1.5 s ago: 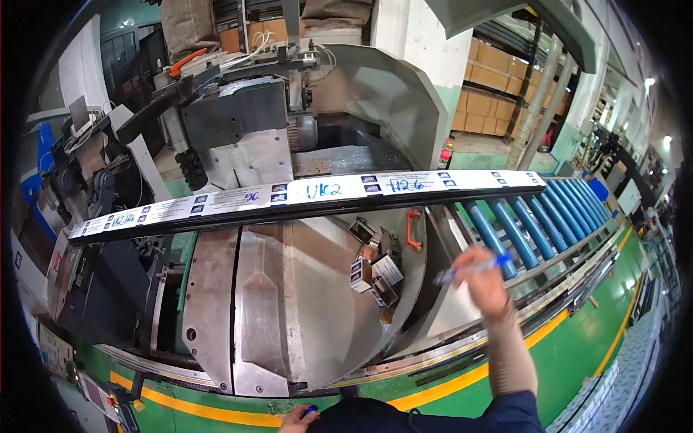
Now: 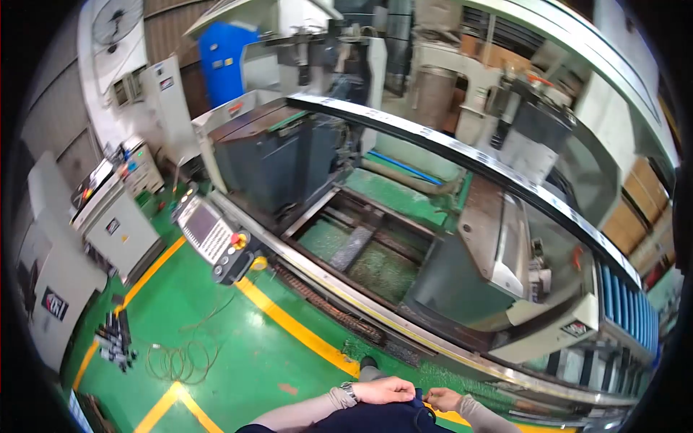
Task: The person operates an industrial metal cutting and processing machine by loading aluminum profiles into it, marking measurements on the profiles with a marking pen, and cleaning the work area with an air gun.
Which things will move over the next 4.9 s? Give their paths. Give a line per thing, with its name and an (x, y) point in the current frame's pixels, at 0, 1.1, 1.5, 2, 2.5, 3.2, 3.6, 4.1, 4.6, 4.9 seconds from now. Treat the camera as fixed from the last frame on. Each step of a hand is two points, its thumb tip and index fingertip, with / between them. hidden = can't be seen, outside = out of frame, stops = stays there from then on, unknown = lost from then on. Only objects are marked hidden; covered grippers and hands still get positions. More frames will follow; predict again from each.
long black aluminum profile with white film: (482, 165) (482, 165) (482, 165) (482, 165) (444, 148) (422, 134) (406, 127) (380, 117) (348, 107) (348, 107)
left hand: (410, 396)/(408, 398) (239, 278)/(242, 282) (196, 249)/(197, 254) (173, 202)/(179, 213) (174, 211)/(177, 223) (175, 205)/(181, 208) stops
right hand: (421, 399)/(421, 401) (312, 298)/(311, 302) (283, 279)/(280, 279) (342, 132)/(354, 110) (351, 123)/(355, 104) stops

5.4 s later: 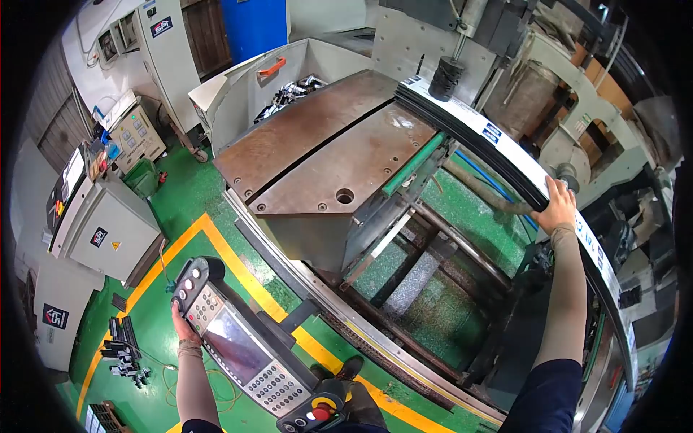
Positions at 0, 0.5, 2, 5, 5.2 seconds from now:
right hand: (537, 213)/(550, 177) (467, 283)/(495, 260) (285, 431)/(300, 427) unknown

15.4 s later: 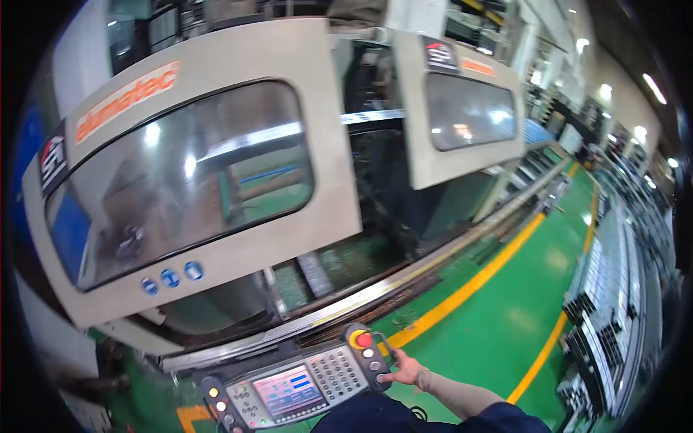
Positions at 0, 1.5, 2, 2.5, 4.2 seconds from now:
green air gun with hose: hidden hidden (300, 415) (463, 279) hidden
left hand: (237, 429)/(237, 431) (209, 427)/(207, 431) (312, 416)/(305, 422) (407, 409)/(397, 406) unknown
right hand: (381, 379)/(395, 349) (380, 377)/(381, 368) outside/(341, 394) (461, 302)/(454, 294) unknown

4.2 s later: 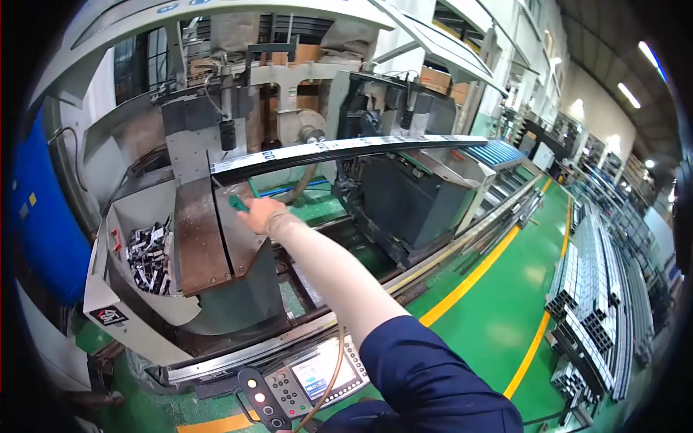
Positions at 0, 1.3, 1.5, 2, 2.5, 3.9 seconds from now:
green air gun with hose: hidden (297, 275) (300, 232) (440, 188) (468, 199) (252, 423)

